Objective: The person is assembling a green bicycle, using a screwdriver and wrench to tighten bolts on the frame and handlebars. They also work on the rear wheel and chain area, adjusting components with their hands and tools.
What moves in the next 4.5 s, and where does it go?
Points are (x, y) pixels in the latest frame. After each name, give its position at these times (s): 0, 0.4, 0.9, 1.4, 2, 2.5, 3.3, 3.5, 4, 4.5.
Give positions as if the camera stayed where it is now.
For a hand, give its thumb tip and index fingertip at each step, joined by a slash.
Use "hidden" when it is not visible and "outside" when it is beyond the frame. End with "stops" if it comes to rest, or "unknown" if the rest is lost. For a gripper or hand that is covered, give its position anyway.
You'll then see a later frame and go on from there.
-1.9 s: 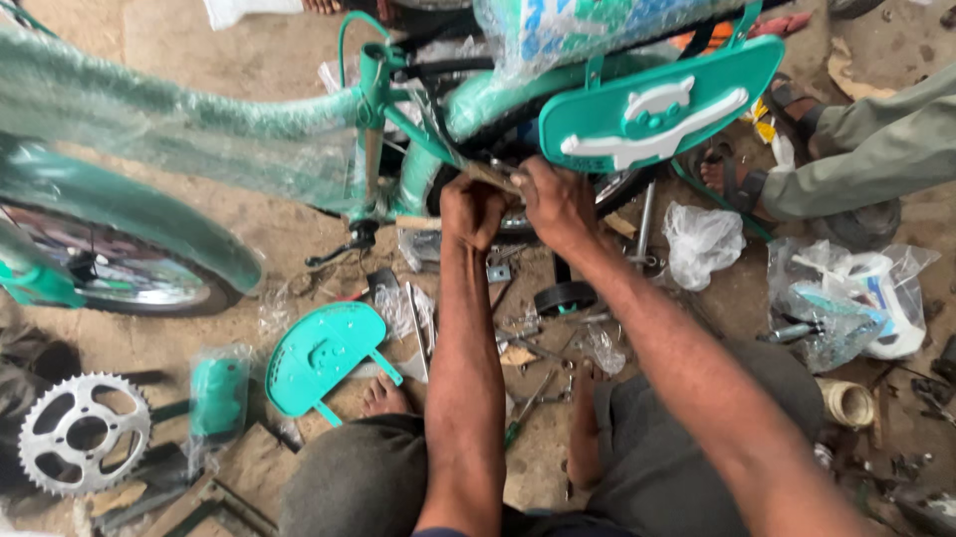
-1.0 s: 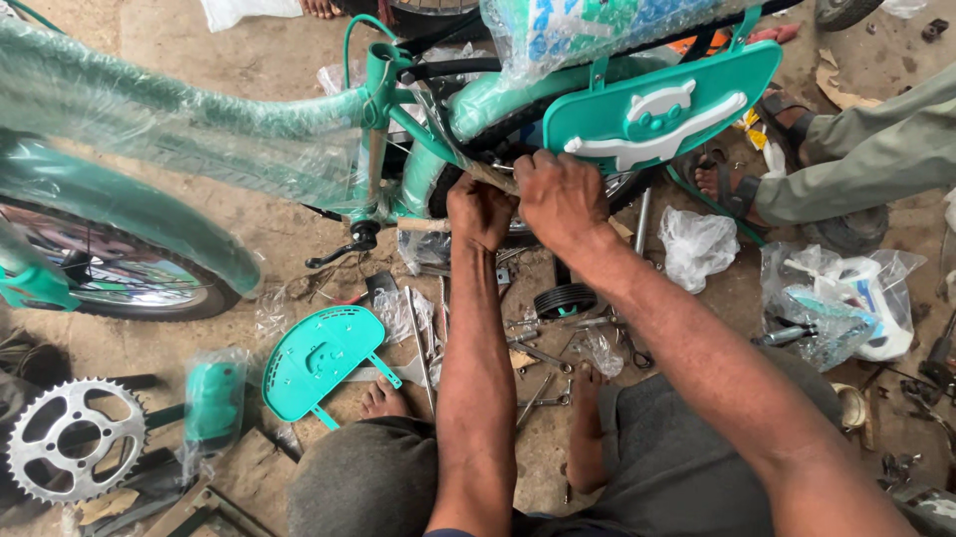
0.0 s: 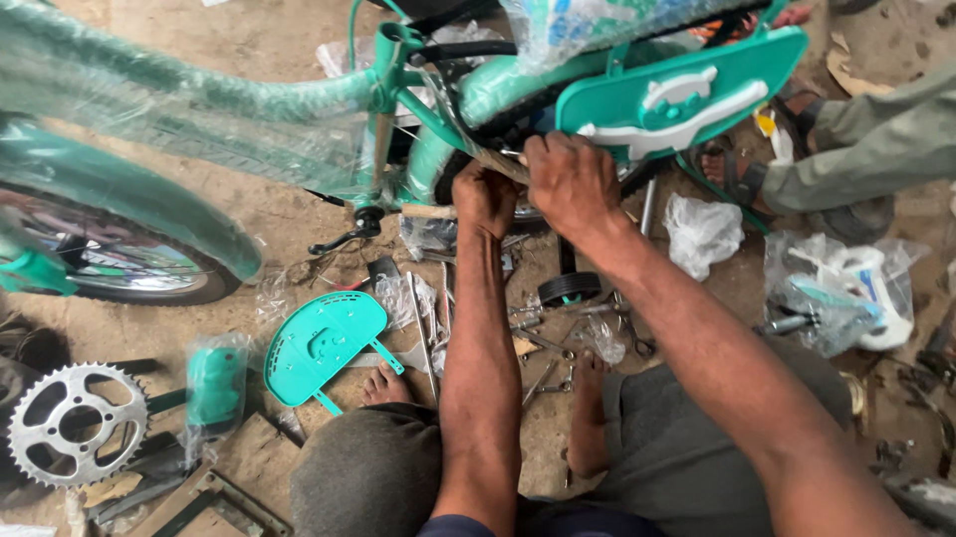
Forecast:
green children's bicycle: (376, 127) (376, 127) (376, 127) (379, 131) (385, 139) (388, 136) (416, 166) (427, 178) stops
small silver wrench: (517, 155) (517, 162) (526, 163) (607, 224) hidden hidden (546, 201) (545, 205) (537, 198) (526, 198)
left hand: (488, 159)/(503, 162) (490, 160)/(502, 163) (480, 155)/(492, 152) (522, 161)/(519, 167) (525, 174)/(517, 188) (521, 172)/(519, 175) (494, 194)/(504, 187) (497, 195)/(507, 183) (499, 197)/(512, 186) (499, 204)/(511, 196)
right hand: (545, 159)/(546, 168) (542, 155)/(549, 172) (548, 169)/(548, 167) (617, 203)/(605, 201) (668, 156)/(648, 138) (611, 213)/(602, 217) (544, 211)/(551, 203) (548, 215)/(548, 197) (545, 213)/(545, 197) (531, 227)/(539, 200)

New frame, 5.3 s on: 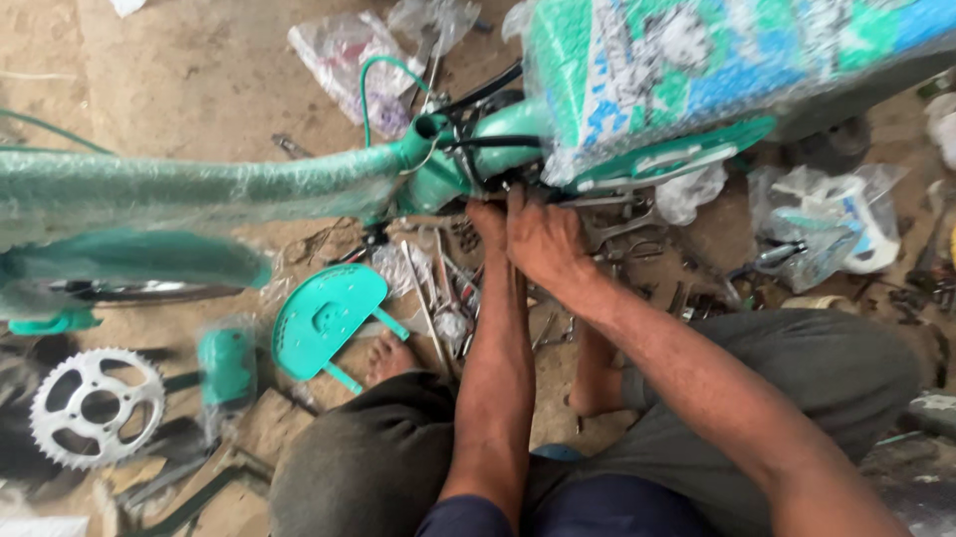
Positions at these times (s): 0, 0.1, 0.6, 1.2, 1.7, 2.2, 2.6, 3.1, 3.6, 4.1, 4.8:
green children's bicycle: (403, 172) (404, 173) (379, 179) (377, 180) (366, 184) (366, 188) (356, 145) (355, 129) (344, 157) (353, 215) (393, 193)
small silver wrench: (511, 189) (511, 192) (490, 194) (486, 189) (494, 218) (590, 250) (563, 202) (545, 200) (525, 197) (612, 154) (798, 63)
left hand: (480, 181)/(491, 169) (476, 179)/(488, 171) (458, 188)/(471, 174) (459, 189)/(468, 178) (446, 207)/(466, 201) (489, 195)/(487, 196) (478, 160)/(484, 164) (495, 153)/(487, 162) (471, 167)/(465, 178) (435, 152)/(404, 130) (354, 167)/(327, 138)
right hand: (519, 222)/(522, 190) (523, 223)/(523, 187) (506, 223)/(508, 198) (509, 210)/(504, 193) (515, 249)/(513, 231) (577, 263)/(576, 264) (566, 174)/(561, 171) (623, 120)/(604, 116) (518, 210)/(515, 214) (656, 11)/(632, 1) (855, 26)/(790, 48)

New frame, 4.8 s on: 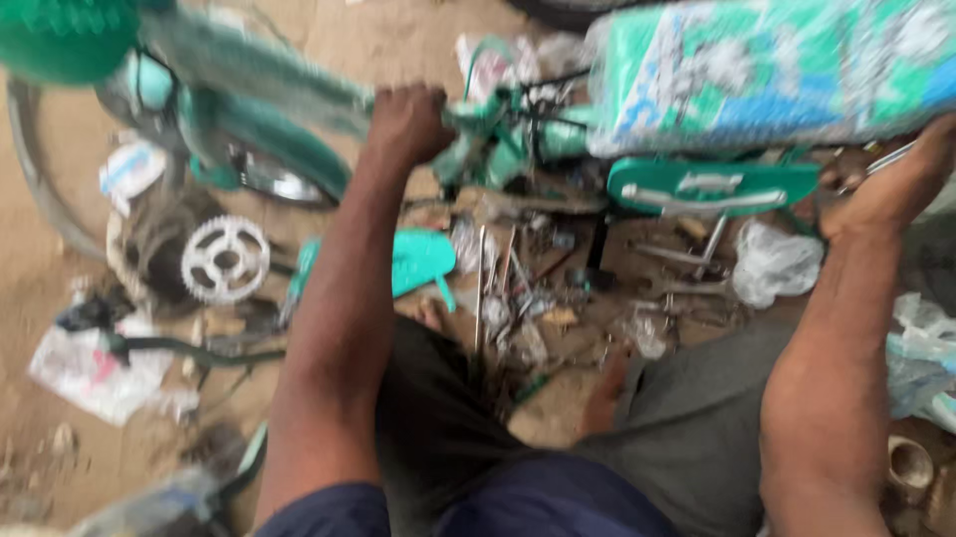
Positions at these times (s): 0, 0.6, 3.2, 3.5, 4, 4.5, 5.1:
green children's bicycle: (463, 134) (374, 114) (219, 95) (268, 147) stops
small silver wrench: (887, 160) hidden (660, 232) (728, 220) (686, 242) (732, 210) (717, 148)
blue round stool: hidden hidden hidden hidden (542, 470) (553, 428) (617, 359)
left hand: (453, 125)/(443, 98) (497, 117)/(483, 100) (255, 72)/(221, 48) (555, 383)/(569, 364) (513, 500)/(508, 500) (512, 447)/(517, 450) (581, 294)/(578, 269)
right hand: (951, 135)/(887, 146) (708, 125)/(725, 102) (660, 243)/(659, 224) (717, 236)/(726, 209) (698, 259)/(690, 229) (721, 222)/(727, 194) (708, 156)/(716, 134)

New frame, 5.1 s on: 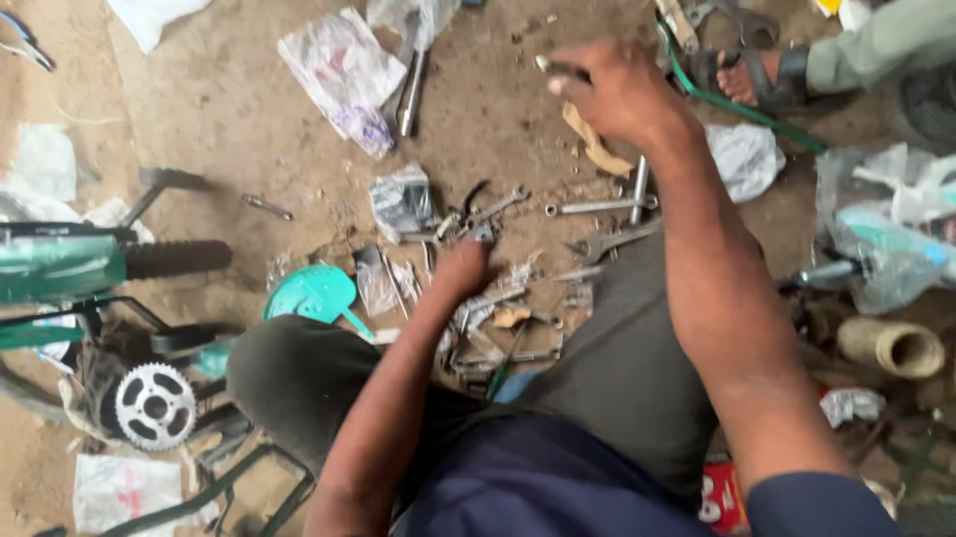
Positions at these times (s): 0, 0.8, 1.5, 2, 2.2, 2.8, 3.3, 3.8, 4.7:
small silver wrench: (556, 67) (510, 117) (510, 115) outside (497, 4) (483, 8) outside hidden hidden
left hand: (506, 263)/(495, 238) outside outside outside outside outside outside outside outside
right hand: (549, 81)/(548, 51) (540, 120)/(508, 110) (545, 113)/(498, 103) outside (513, 11)/(492, 0) (493, 13)/(475, 1) outside outside unknown

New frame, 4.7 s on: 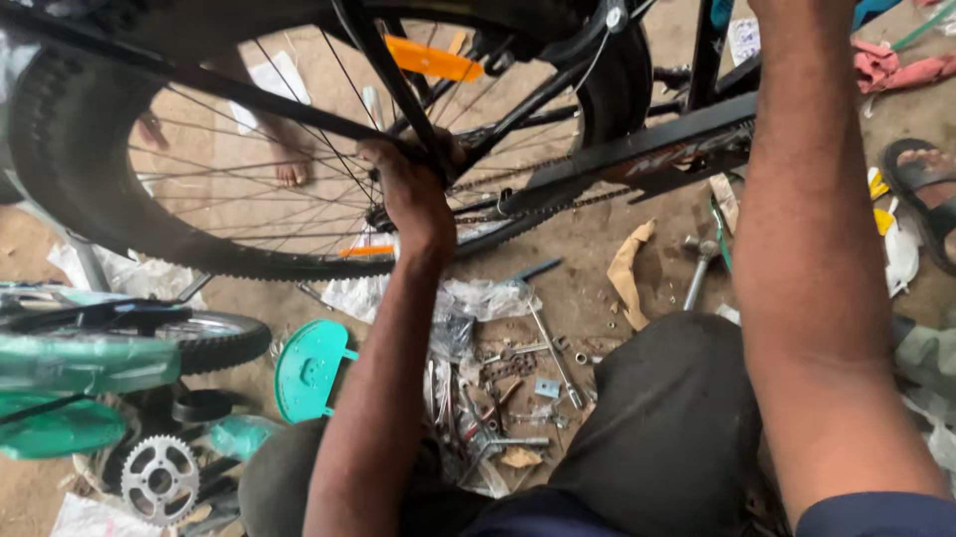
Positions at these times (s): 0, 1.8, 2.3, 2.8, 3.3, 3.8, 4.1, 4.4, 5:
black bicycle: (441, 149) hidden hidden hidden (328, 354) (328, 354) (328, 345) (356, 276) (356, 276)
large metal scissors: hidden hidden (646, 470) (646, 470) (646, 470) (641, 447) (636, 435) (628, 415) (608, 434)

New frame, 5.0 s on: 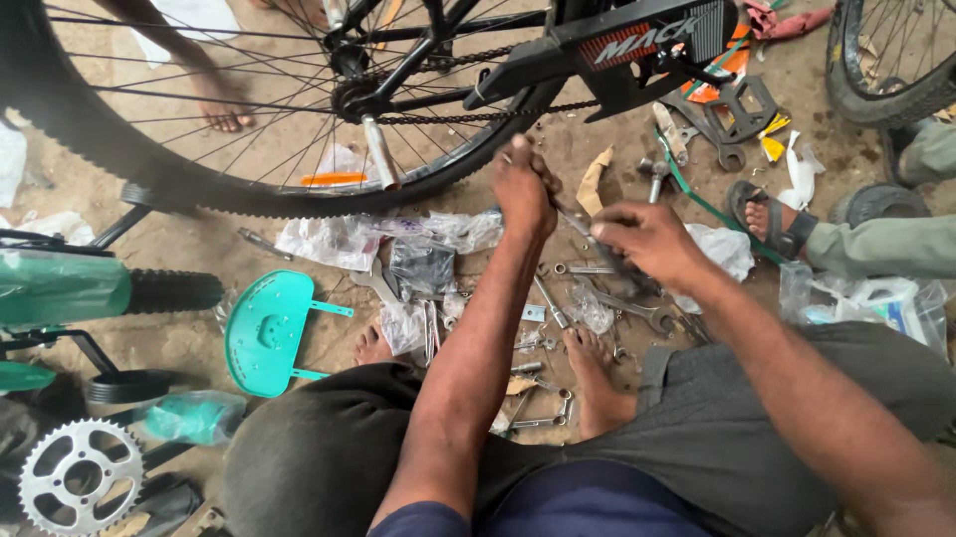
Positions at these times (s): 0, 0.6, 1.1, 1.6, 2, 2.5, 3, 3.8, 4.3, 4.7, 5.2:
large metal scissors: (605, 246) (602, 171) (577, 61) (577, 31) (572, 29) (562, 73) (531, 146) (502, 323) (503, 313) stops
left hand: (523, 141)/(529, 147) (481, 120)/(495, 116) (513, 113)/(499, 98) (513, 113)/(499, 98) (517, 109)/(499, 89) (517, 109)/(501, 94) (499, 121)/(498, 108) (516, 100)/(518, 82) (506, 89)/(504, 65) (516, 106)/(513, 89) (501, 107)/(501, 84)
right hand: (603, 238)/(597, 230) (624, 229)/(620, 152) (635, 87)/(641, 55) (614, 86)/(627, 29) (601, 85)/(607, 23) (609, 127)/(588, 52) (526, 213)/(544, 140) (519, 329)/(509, 309) (528, 335)/(516, 326) (522, 234)/(513, 241) (500, 100)/(503, 110)

